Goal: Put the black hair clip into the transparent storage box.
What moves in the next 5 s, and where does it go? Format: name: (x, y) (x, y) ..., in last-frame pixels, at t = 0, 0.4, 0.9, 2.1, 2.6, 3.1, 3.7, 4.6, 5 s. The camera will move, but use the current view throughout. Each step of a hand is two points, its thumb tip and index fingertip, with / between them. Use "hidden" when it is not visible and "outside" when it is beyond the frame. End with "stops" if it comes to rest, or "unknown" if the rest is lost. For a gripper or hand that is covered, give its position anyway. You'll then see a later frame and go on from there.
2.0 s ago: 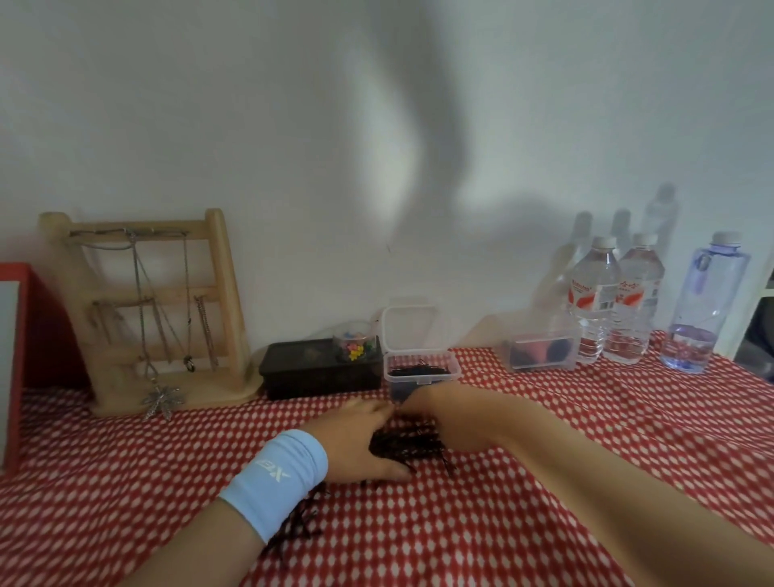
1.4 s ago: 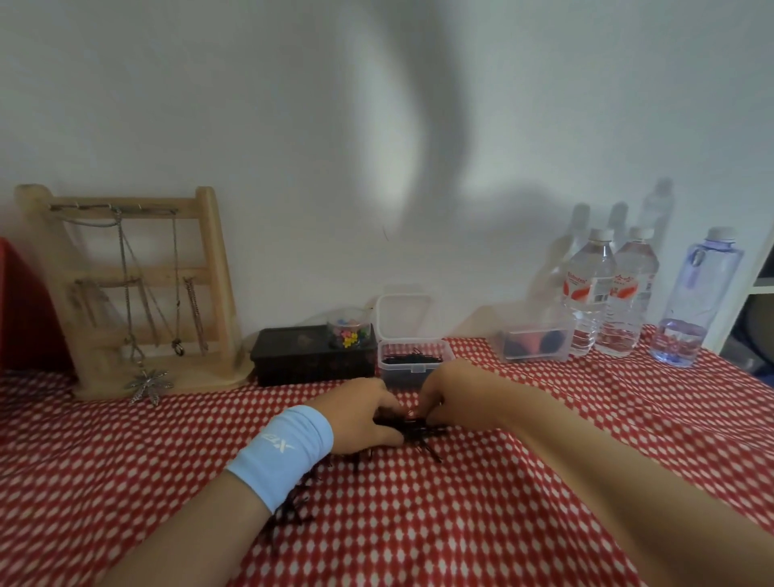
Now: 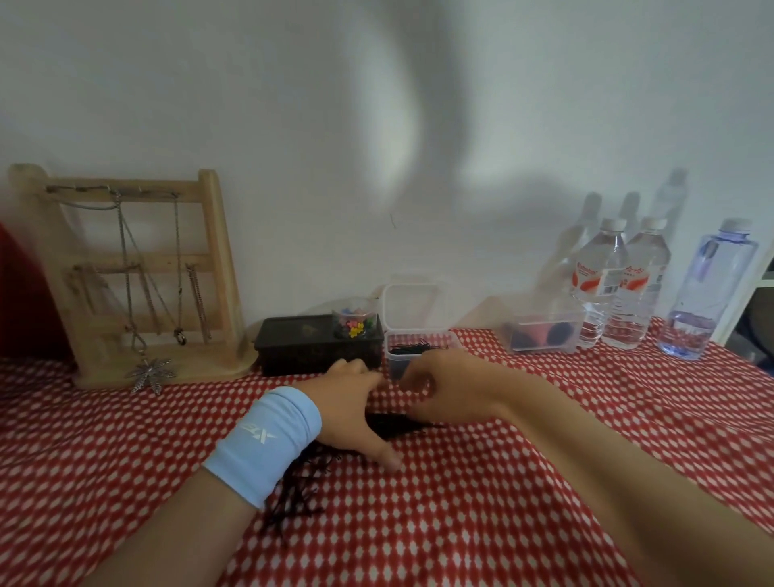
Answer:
bunch of black hair clips: (394, 425) (388, 424) (398, 419) (411, 363) (408, 370) (415, 379) (411, 378) (428, 324) (433, 325)
left hand: (400, 460)/(392, 382) (374, 430)/(400, 405) (400, 423)/(388, 413) (373, 364)/(377, 345) (387, 354)/(403, 315) (389, 354)/(409, 325) (389, 354)/(417, 324) (390, 344)/(419, 354) (398, 341)/(426, 357)
right hand: (407, 410)/(399, 387) (404, 425)/(389, 412) (403, 420)/(391, 421) (409, 371)/(406, 384) (397, 372)/(393, 381) (393, 371)/(390, 386) (390, 366)/(391, 381) (421, 312)/(406, 313) (419, 313)/(409, 314)

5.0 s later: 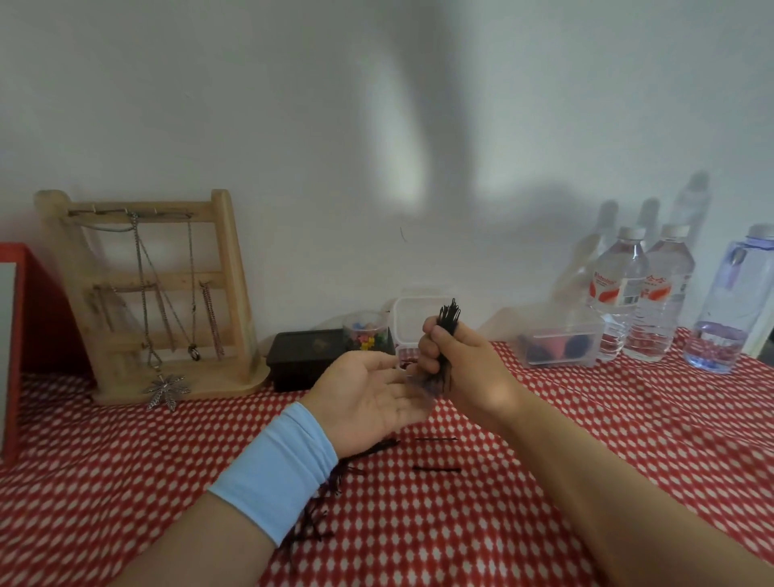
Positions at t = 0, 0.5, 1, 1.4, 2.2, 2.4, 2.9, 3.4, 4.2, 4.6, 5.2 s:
bunch of black hair clips: (444, 341) (443, 346) (423, 346) (443, 362) (443, 362) (443, 362) (443, 362) hidden hidden hidden hidden
bunch of black hair clips: (324, 490) (324, 490) (324, 490) (324, 490) (324, 490) (324, 490) (324, 490) (324, 490) (309, 467) (373, 444) (366, 447)
left hand: (408, 358)/(437, 374) (414, 302)/(447, 289) (394, 319)/(414, 305) (419, 339)/(430, 333) (434, 375)/(440, 354) (428, 355)/(439, 335) (426, 370)/(447, 351) (395, 424)/(387, 386) (287, 540)/(302, 435) (368, 456)/(369, 423) (344, 479)/(350, 454)
right hand: (429, 328)/(419, 330) (421, 335)/(412, 342) (427, 351)/(419, 347) (440, 315)/(423, 312) (476, 340)/(462, 350) (462, 342)/(447, 345) (454, 347)/(433, 352) (412, 417)/(402, 411) (309, 535)/(302, 437) (382, 449)/(380, 433) (360, 470)/(350, 441)

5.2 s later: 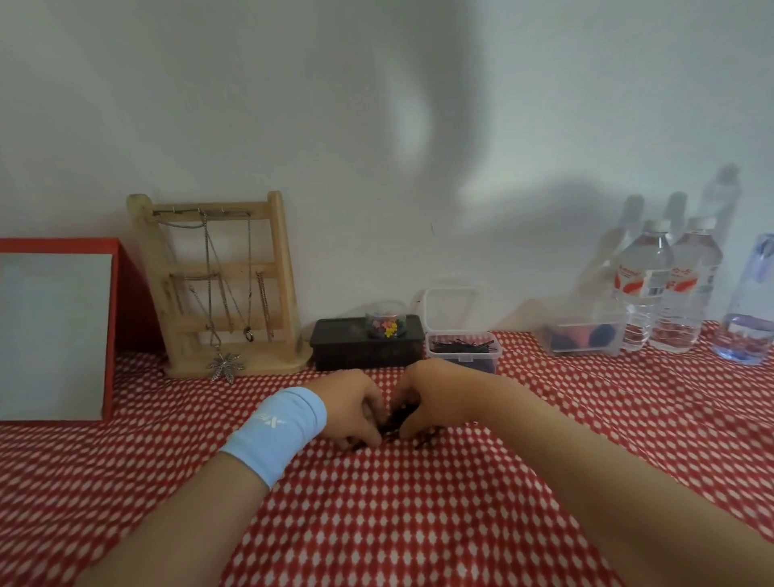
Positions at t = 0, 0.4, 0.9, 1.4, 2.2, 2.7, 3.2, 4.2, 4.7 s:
bunch of black hair clips: (399, 420) (456, 413) (457, 412) (456, 414) (434, 415) (446, 413) (454, 395) (461, 362) (460, 363)
left hand: (382, 442)/(386, 422) (441, 433)/(419, 380) (463, 433)/(459, 379) (451, 419)/(447, 406) (411, 388)/(415, 390) (446, 414)/(435, 405) (428, 406)/(431, 402) (436, 329)/(437, 320) (442, 336)/(456, 300)
right hand: (396, 435)/(386, 412) (455, 398)/(434, 363) (493, 417)/(474, 394) (490, 376)/(477, 371) (460, 401)/(447, 393) (457, 403)/(444, 397) (467, 389)/(454, 385) (460, 368)/(439, 371) (451, 361)/(446, 370)

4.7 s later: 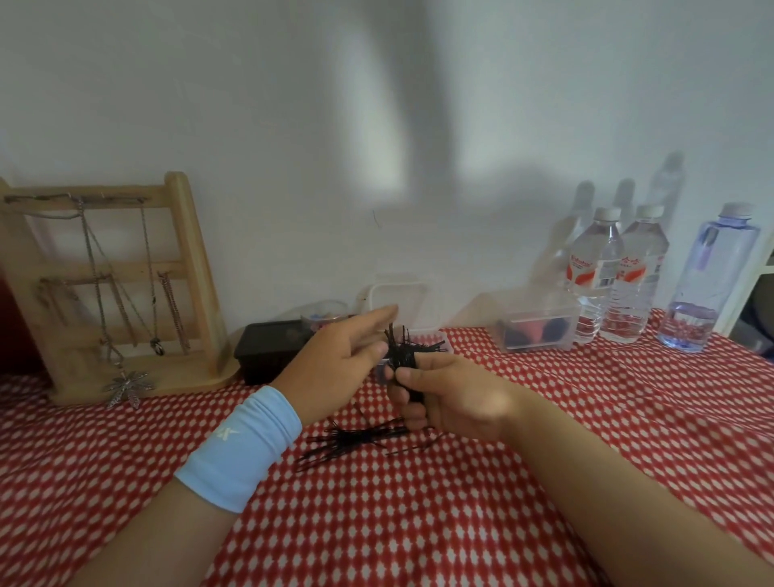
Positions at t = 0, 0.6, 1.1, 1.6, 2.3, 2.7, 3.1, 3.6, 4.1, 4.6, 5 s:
bunch of black hair clips: (408, 369) (412, 377) (417, 393) (455, 331) (449, 339) (436, 348) (433, 335) (403, 328) (421, 332) stops
left hand: (382, 344)/(399, 301) (385, 357)/(412, 331) (403, 366)/(425, 340) (412, 369)/(440, 371) (420, 371)/(448, 382) (407, 380)/(436, 384) (403, 299)/(425, 278) (366, 312)/(386, 301) (417, 340)/(420, 331) (390, 306)/(404, 297) (377, 326)/(392, 333)
right hand: (393, 373)/(386, 384) (397, 372)/(387, 380) (395, 373)/(386, 383) (442, 318)/(441, 312) (434, 327)/(437, 320) (423, 337)/(420, 331) (417, 338)/(409, 334) (411, 335)/(395, 333) (427, 329)/(412, 326) (420, 314)/(410, 316) (415, 326)/(411, 338)

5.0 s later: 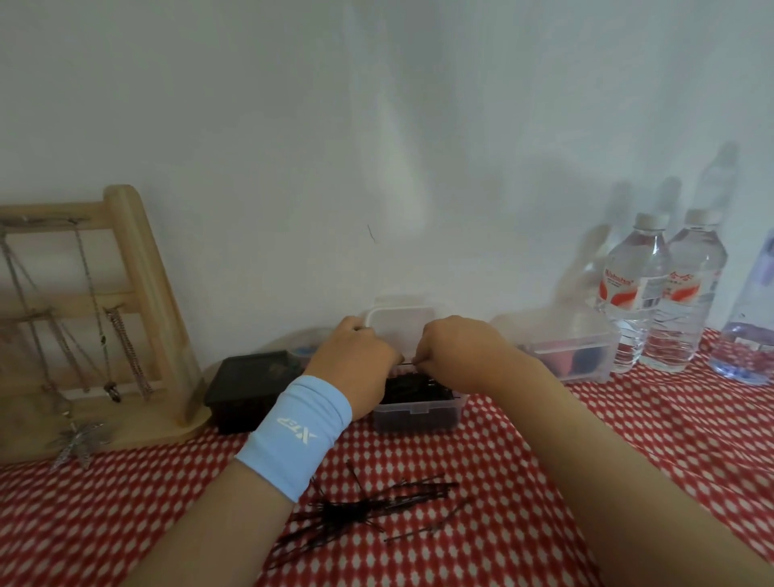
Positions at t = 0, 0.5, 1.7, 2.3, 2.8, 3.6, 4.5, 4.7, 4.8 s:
small bunch of black hair clips: (357, 511) (357, 511) (357, 511) (357, 511) (357, 511) (378, 501) (369, 496) (361, 501) (344, 510)
left hand: (375, 361)/(393, 367) (384, 367)/(403, 362) (400, 368)/(416, 368) (430, 414)/(423, 367) (404, 400)/(413, 349) (358, 524)/(368, 462) (358, 503)/(364, 479) (332, 523)/(338, 439) (324, 554)/(325, 457)
right hand: (420, 358)/(416, 372) (450, 337)/(428, 344) (426, 371)/(423, 373) (445, 377)/(439, 379) (435, 386)/(418, 391) (457, 497)/(390, 468) (370, 532)/(342, 479) (360, 528)/(343, 488) (360, 524)/(344, 497)

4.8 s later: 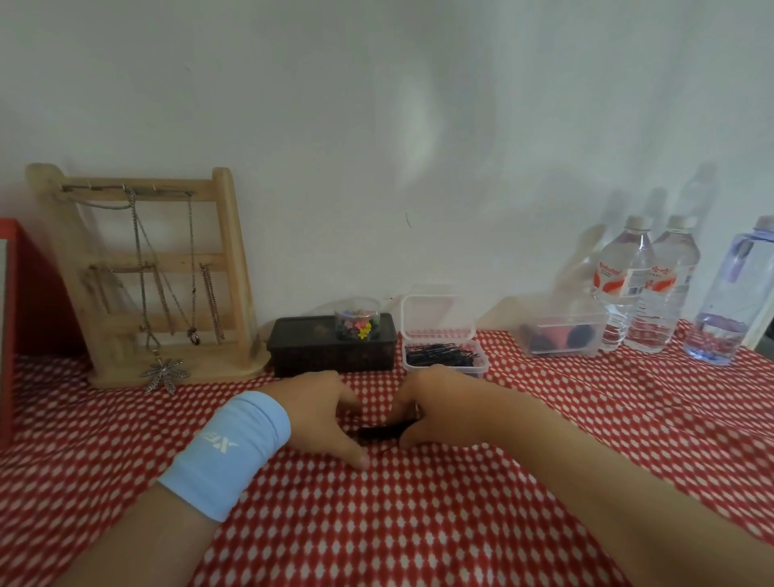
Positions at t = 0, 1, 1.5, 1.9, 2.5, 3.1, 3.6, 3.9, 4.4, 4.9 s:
small bunch of black hair clips: (382, 432) (385, 433) (393, 428) (392, 426) (434, 347) (448, 356) (432, 356) hidden hidden hidden
few black hair clips: hidden hidden hidden hidden (375, 433) (375, 433) (375, 433) (364, 431) (371, 432) (394, 390)
left hand: (373, 453)/(367, 393) (368, 450)/(372, 408) (395, 439)/(400, 421) (380, 430)/(391, 418) (415, 325)/(428, 319) (438, 369)/(448, 329) (404, 352)/(418, 339) (363, 435)/(367, 417) (360, 431)/(368, 422) (390, 391)/(392, 389)
right hand: (397, 438)/(383, 422) (406, 439)/(397, 425) (406, 430)/(395, 420) (421, 424)/(410, 409) (451, 345)/(444, 344) (456, 341)/(444, 341) (426, 339)/(415, 344) (379, 422)/(366, 412) (384, 429)/(371, 422) (407, 387)/(401, 393)

